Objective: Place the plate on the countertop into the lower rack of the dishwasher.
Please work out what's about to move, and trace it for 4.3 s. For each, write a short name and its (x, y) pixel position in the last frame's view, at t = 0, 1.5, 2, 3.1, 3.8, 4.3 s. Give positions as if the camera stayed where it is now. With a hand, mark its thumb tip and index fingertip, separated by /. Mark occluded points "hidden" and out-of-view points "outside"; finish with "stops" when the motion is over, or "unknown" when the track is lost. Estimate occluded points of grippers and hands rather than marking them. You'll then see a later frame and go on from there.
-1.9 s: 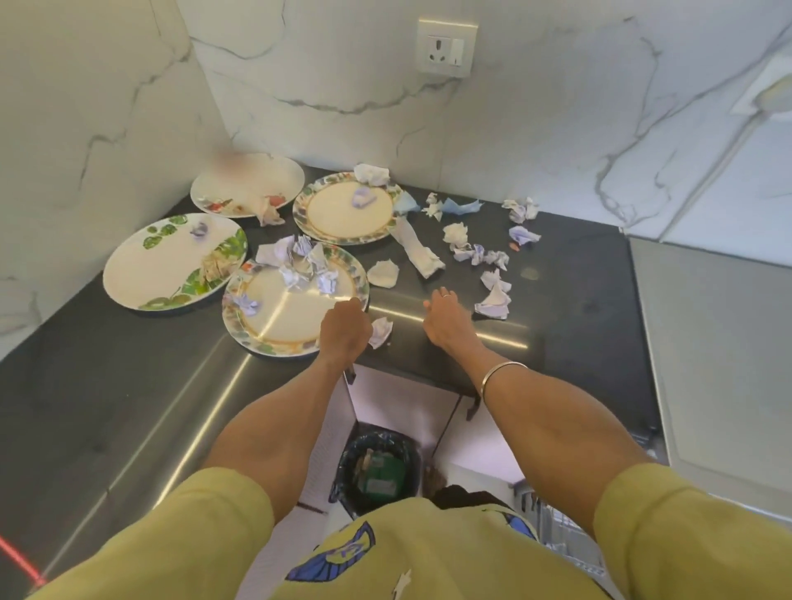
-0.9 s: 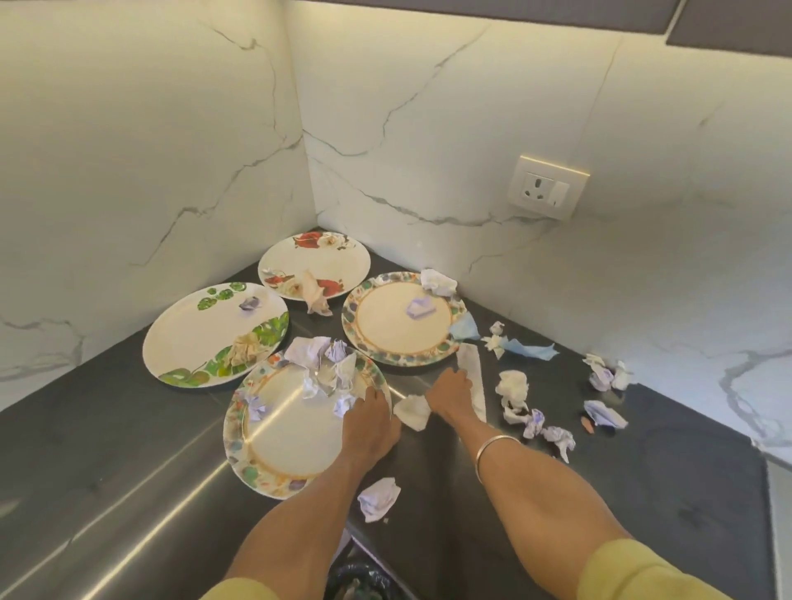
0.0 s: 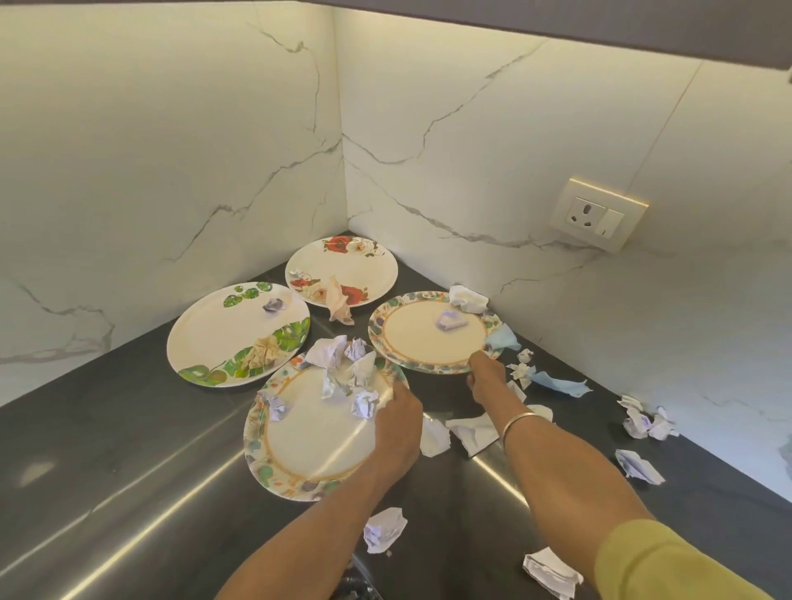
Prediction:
plate with patterned rim: (324, 423) (368, 375) (350, 418) outside hidden hidden
plate with patterned rim: (434, 332) (509, 316) (556, 370) outside hidden hidden
left hand: (407, 424)/(404, 405) (382, 316)/(380, 293) (384, 317)/(390, 292) outside unknown
right hand: (476, 357)/(477, 363) (519, 319)/(535, 290) (585, 382)/(613, 353) unknown

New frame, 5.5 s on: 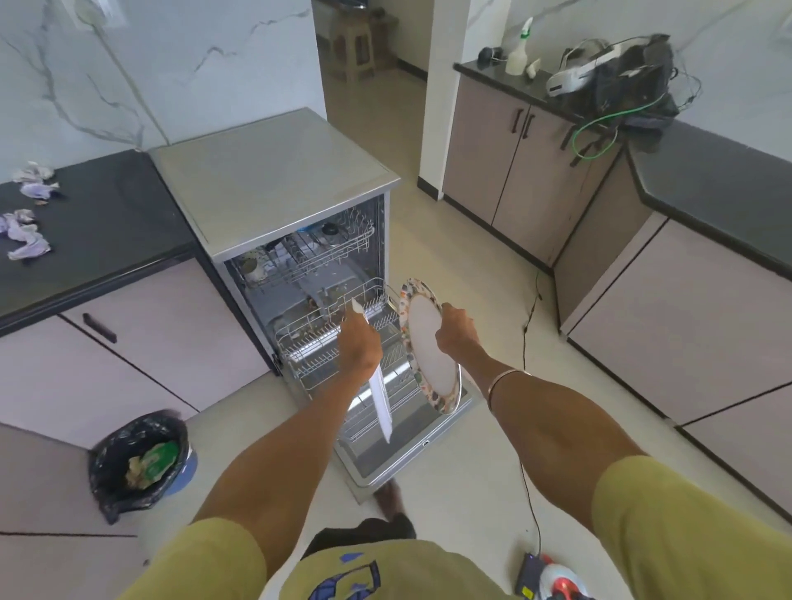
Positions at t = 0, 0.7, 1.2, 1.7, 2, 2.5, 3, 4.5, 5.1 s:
plate with patterned rim: (374, 375) (386, 330) (398, 306) (415, 303) (410, 306) (399, 315) (396, 321) stops
plate with patterned rim: (429, 345) (435, 300) (447, 280) (456, 276) (442, 283) (427, 296) (416, 307) (427, 321) (427, 321)
left hand: (366, 331)/(354, 316) (384, 291)/(372, 285) (405, 286)/(391, 279) (423, 284)/(410, 283) (419, 294)/(409, 294) (411, 307)/(406, 310) (414, 318)/(405, 321) (416, 289)/(410, 299) (402, 295)/(398, 305)
right hand: (452, 330)/(443, 318) (455, 285)/(448, 280) (457, 268)/(452, 264) (465, 266)/(461, 261) (454, 276)/(450, 270) (438, 292)/(432, 286) (422, 310)/(422, 300) (441, 272)/(436, 267) (432, 269)/(427, 270)

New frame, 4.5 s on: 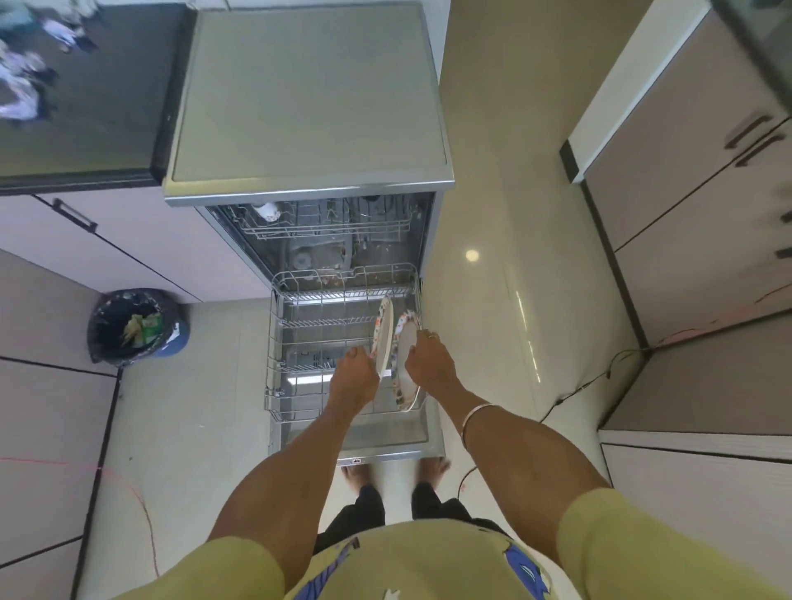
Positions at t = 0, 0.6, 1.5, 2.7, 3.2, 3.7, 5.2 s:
left hand: (368, 356)/(363, 358) (325, 368)/(323, 370) (91, 438)/(102, 434) outside outside outside outside
right hand: (415, 349)/(420, 334) (391, 350)/(393, 342) (179, 417)/(193, 396) outside/(1, 258) outside outside outside

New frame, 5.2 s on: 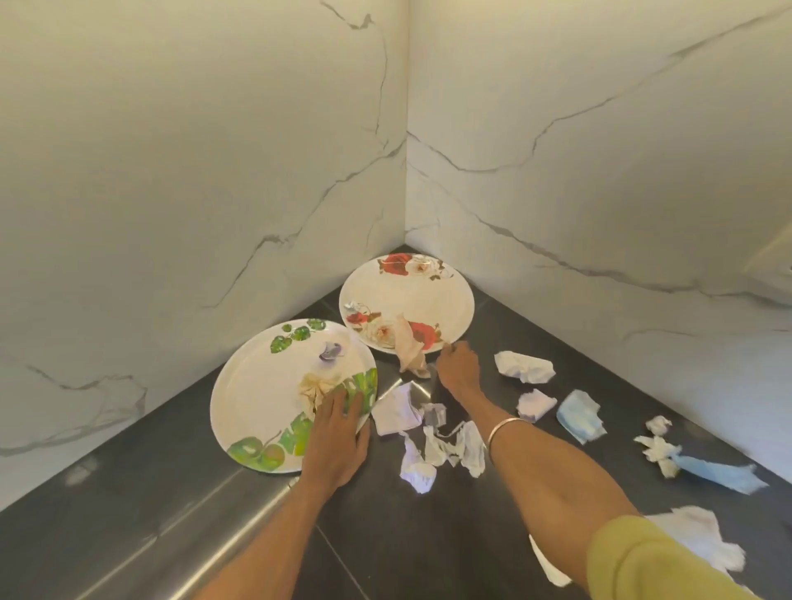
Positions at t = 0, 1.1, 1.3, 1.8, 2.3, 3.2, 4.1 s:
white plate with green leaves: (292, 393) (290, 399) (295, 401) (335, 388) (391, 394) (496, 484) hidden
white plate with red flowers: (406, 302) (444, 335) (457, 338) (495, 330) (528, 369) outside outside
left hand: (363, 425)/(355, 401) (340, 469)/(344, 421) (355, 453)/(354, 411) (386, 385)/(383, 357) (420, 383)/(420, 388) (498, 483)/(499, 481) outside
right hand: (448, 345)/(453, 351) (474, 363)/(495, 370) (486, 358)/(513, 359) (527, 333)/(541, 326) (543, 358)/(564, 332) outside unknown

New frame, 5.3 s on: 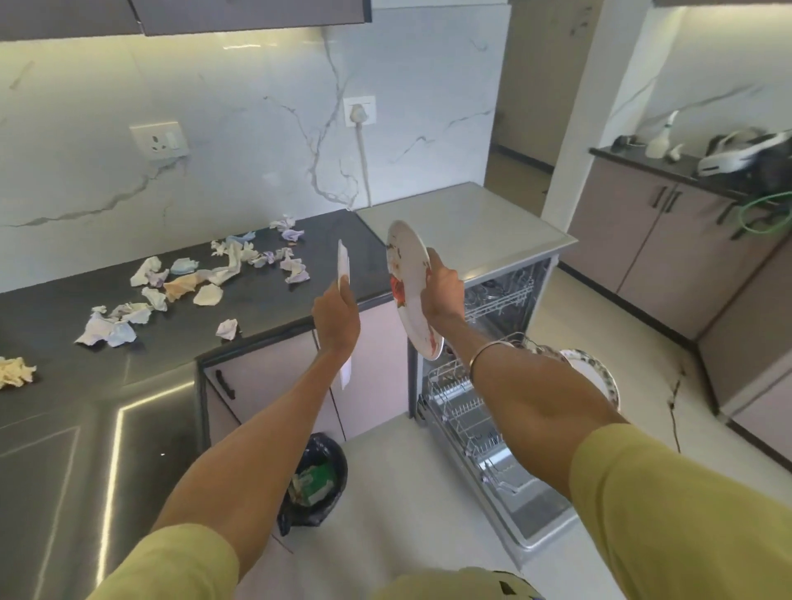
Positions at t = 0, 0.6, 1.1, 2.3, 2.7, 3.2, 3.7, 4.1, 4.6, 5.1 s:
white plate with green leaves: (344, 312) (448, 355) (540, 394) (565, 378) (577, 371) (597, 367) (559, 361) (541, 373) (534, 385) (533, 387)
white plate with red flowers: (413, 289) (521, 331) (605, 372) (630, 371) (630, 360) (636, 351) (595, 352) (570, 372) (548, 379) (546, 378)
left hand: (339, 277)/(349, 300) (442, 312)/(451, 337) (534, 348)/(543, 375) (561, 344)/(559, 364) (575, 348)/(570, 360) (587, 342)/(587, 355) (560, 352)/(558, 363) (548, 372)/(552, 379) (549, 385)/(548, 391) (559, 392)/(544, 394)
right hand: (428, 284)/(428, 253) (545, 332)/(540, 289) (637, 371)/(626, 330) (645, 353)/(636, 329) (643, 337)/(631, 331) (648, 330)/(637, 325) (601, 339)/(597, 330) (569, 362)/(567, 356) (553, 375)/(553, 370) (555, 383)/(558, 374)

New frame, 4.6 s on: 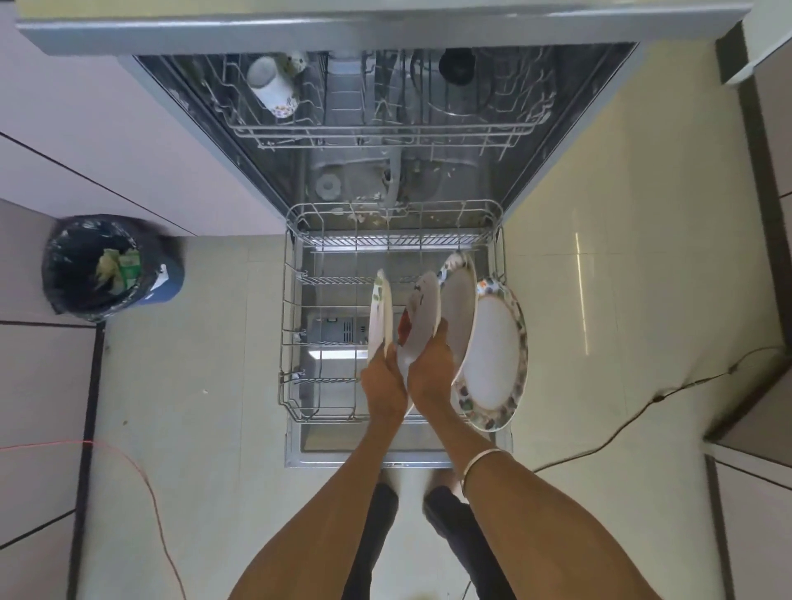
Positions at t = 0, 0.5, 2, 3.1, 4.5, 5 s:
white plate with green leaves: (380, 328) (381, 327) (378, 347) stops
lower dishwasher wire rack: (391, 314) (391, 314) (389, 310) (396, 266) (394, 194) (394, 168)
left hand: (393, 346)/(397, 348) (405, 364)/(389, 348) (356, 458)/(360, 440) (366, 377)/(365, 362) (366, 288)/(357, 268) (369, 253)/(359, 230)
right hand: (416, 334)/(431, 322) (409, 347)/(437, 332) (434, 477)/(439, 447) (426, 382)/(425, 371) (423, 299)/(419, 265) (420, 267)/(419, 231)

